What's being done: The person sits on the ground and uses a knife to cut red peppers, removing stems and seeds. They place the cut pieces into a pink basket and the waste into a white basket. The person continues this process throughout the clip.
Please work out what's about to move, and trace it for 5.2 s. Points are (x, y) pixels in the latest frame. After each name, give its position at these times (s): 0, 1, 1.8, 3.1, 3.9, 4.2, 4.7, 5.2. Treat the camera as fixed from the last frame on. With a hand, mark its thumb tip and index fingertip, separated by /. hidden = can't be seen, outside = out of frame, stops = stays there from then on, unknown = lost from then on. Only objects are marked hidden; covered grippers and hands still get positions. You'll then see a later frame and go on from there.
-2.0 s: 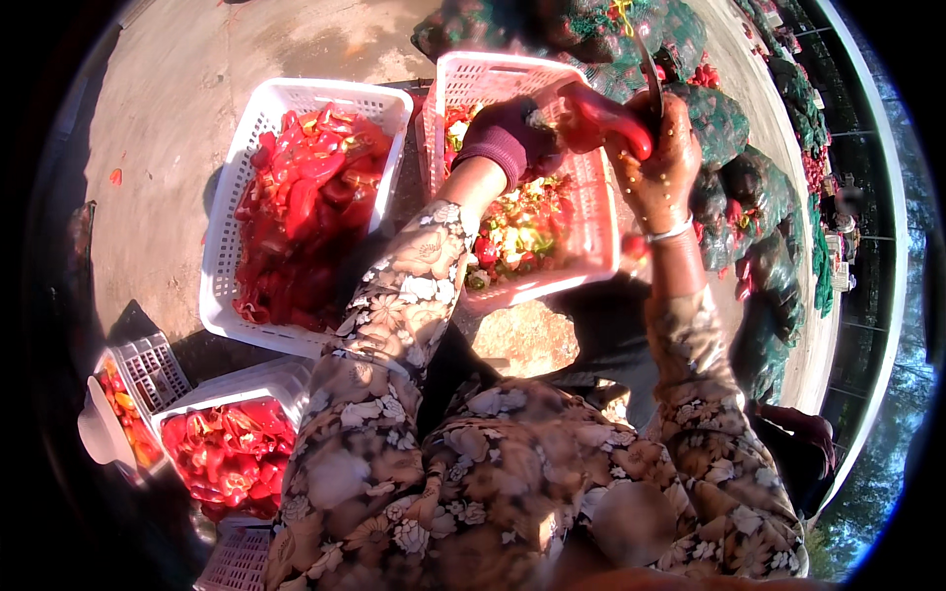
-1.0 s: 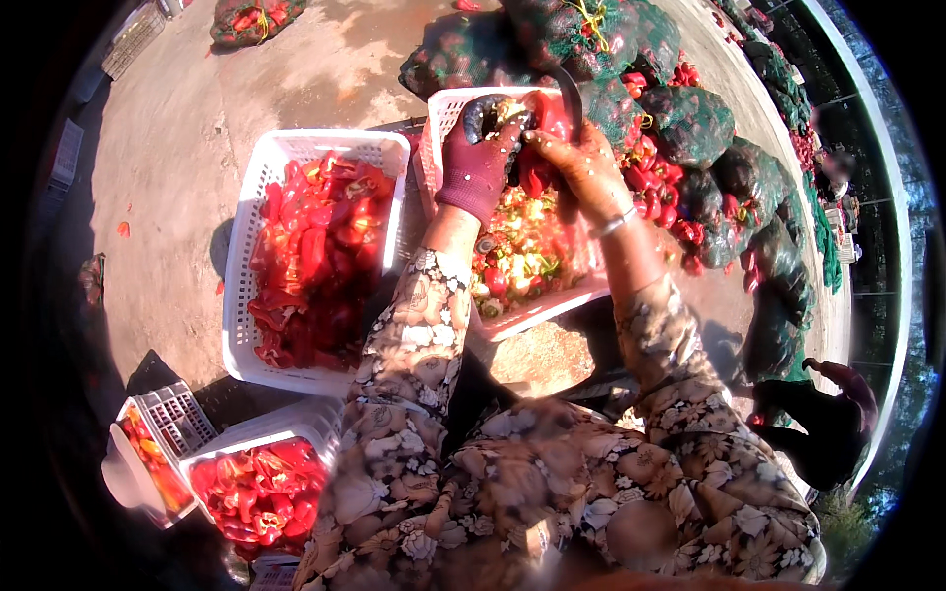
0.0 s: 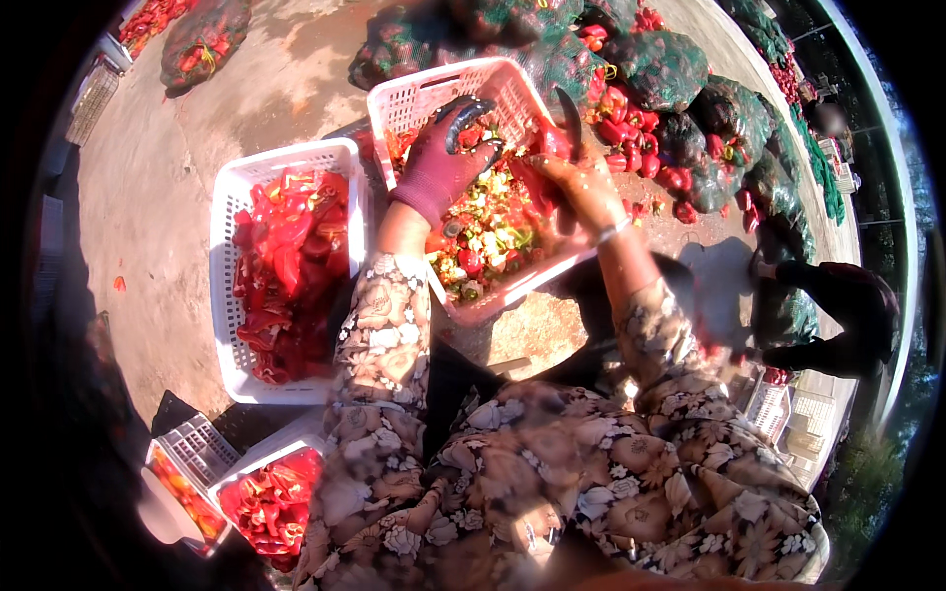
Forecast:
curved knife: (571, 121) (591, 135) hidden (552, 127) (491, 96) (485, 168) (562, 108) (618, 150)
red-green bell pepper: hidden (684, 150) (655, 161) (563, 44) (490, 86) (435, 92) (541, 135) (594, 180)
left hand: (492, 150)/(481, 101) (324, 169)/(324, 159) (462, 135)/(465, 119) (518, 104)/(498, 87) (467, 133)/(435, 93) (427, 128)/(407, 99) (490, 152)/(504, 120) (525, 183)/(535, 157)
right hand: (541, 160)/(539, 148) (587, 162)/(587, 163) (632, 173)/(643, 178) (556, 124)/(556, 91) (506, 145)/(512, 138) (506, 205)/(514, 205) (537, 143)/(536, 125) (591, 177)/(577, 180)

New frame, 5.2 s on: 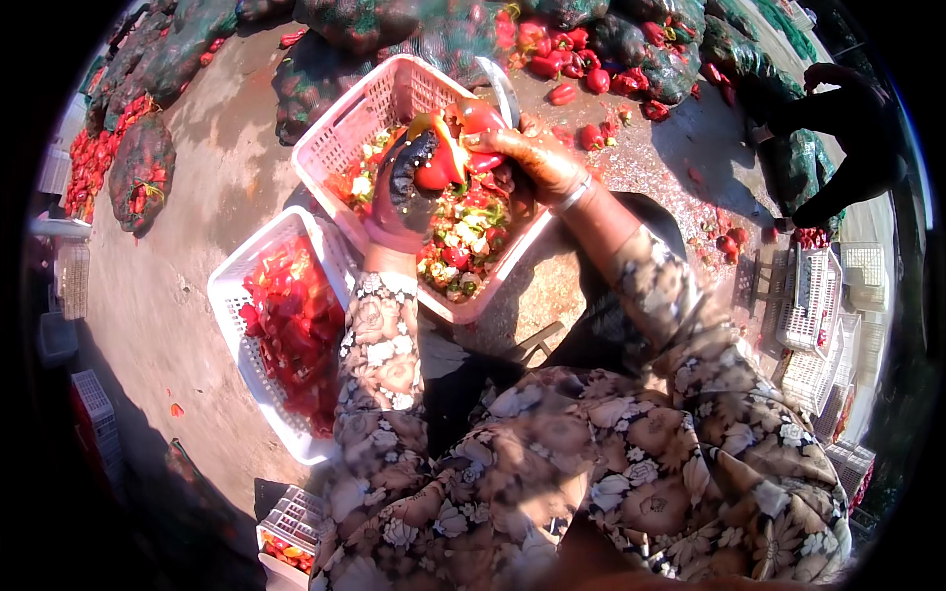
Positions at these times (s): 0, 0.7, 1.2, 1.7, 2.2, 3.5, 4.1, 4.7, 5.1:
curved knife: (500, 92) (604, 131) (588, 155) (574, 154) (757, 191) hidden (594, 186) (572, 179) (577, 177)
red-green bell pepper: (455, 145) (537, 167) (544, 185) (537, 186) (574, 75) (549, 177) (554, 188) (544, 189) (553, 188)
left hand: (435, 172)/(429, 144) (490, 166)/(488, 148) (520, 166)/(502, 145) (538, 179)/(515, 144) (566, 183)/(552, 157) (546, 187)/(529, 145) (532, 211)/(505, 168) (534, 213)/(503, 153) (533, 205)/(512, 152)
right hand: (484, 134)/(479, 143) (580, 172)/(569, 182) (566, 205)/(571, 152) (563, 198)/(561, 188) (727, 207)/(727, 202) (675, 254)/(700, 216) (577, 223)/(581, 195) (571, 216)/(574, 189) (583, 204)/(591, 183)

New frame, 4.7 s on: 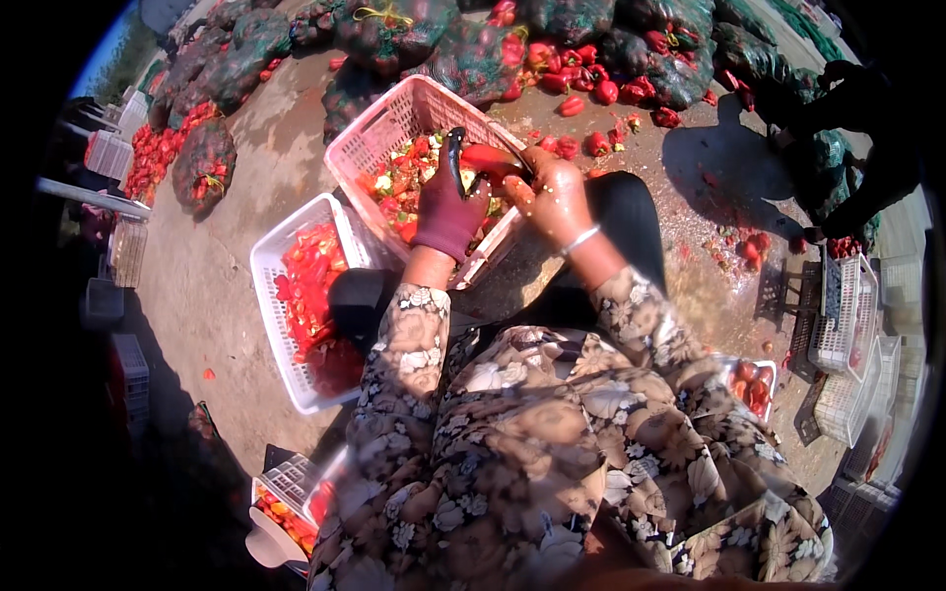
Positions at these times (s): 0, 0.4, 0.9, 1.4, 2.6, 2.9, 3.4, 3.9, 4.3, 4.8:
curved knife: (510, 151) (514, 149) (573, 111) (763, 217) hidden hidden (683, 192) (627, 144) (576, 108) (510, 72)
red-green bell pepper: (488, 163) (498, 162) (548, 143) (730, 227) (671, 413) hidden hidden hidden hidden hidden
large red bell pepper: (554, 83) (554, 83) (554, 83) (554, 83) (554, 83) (554, 83) (554, 83) (554, 83) (564, 83) (482, 89)
left hand: (484, 185)/(454, 136) (484, 178)/(467, 137) (441, 159)/(422, 139) (409, 180)/(415, 178) (392, 213)/(394, 217) (400, 212)/(393, 208) (392, 203)/(391, 194) (405, 168)/(403, 156) (401, 173)/(400, 163) (415, 158)/(397, 137)
right hand: (511, 183)/(515, 160) (521, 171)/(531, 154) (573, 147)/(582, 135) (754, 243)/(755, 242) (646, 416)/(653, 409) (663, 424)/(675, 414) (682, 212)/(687, 208) (574, 96)/(571, 89) (569, 98)/(574, 86) (506, 101)/(500, 96)

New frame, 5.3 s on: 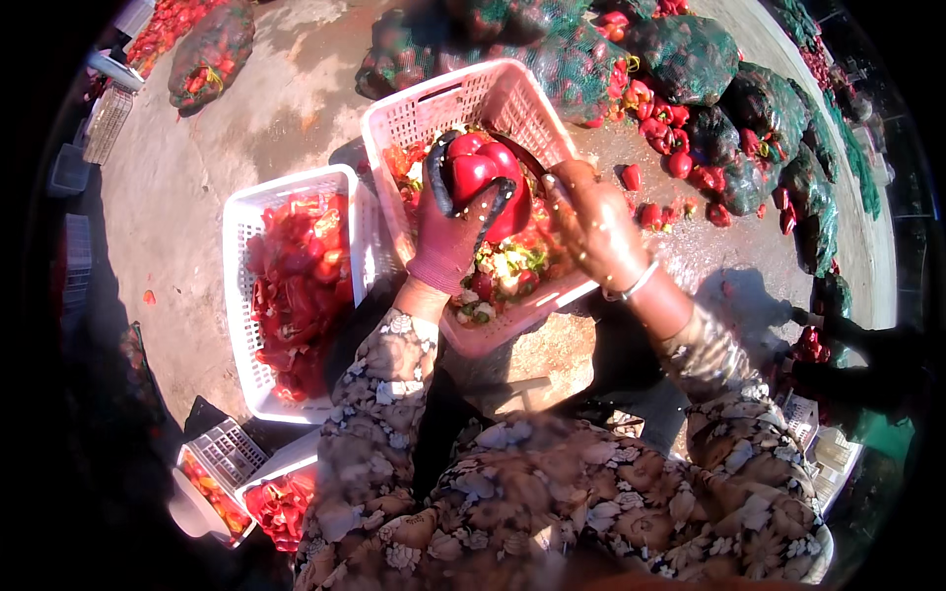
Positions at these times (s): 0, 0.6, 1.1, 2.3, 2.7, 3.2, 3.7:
curved knife: (523, 157) (517, 204) (511, 240) hidden (580, 148) hidden hidden
large red bell pepper: (486, 180) (456, 157) (397, 152) (535, 185) (534, 188) (525, 176) (543, 180)
left hand: (503, 184)/(462, 141) (423, 155)/(411, 131) (404, 137)/(437, 120) (507, 181)/(500, 153) (509, 191)/(508, 161) (513, 195)/(510, 182) (535, 196)/(522, 165)
right hand: (554, 192)/(556, 171) (496, 218)/(500, 191) (530, 280)/(541, 268) (540, 204)/(553, 172) (566, 206)/(562, 166) (543, 217)/(567, 187) (553, 216)/(573, 188)

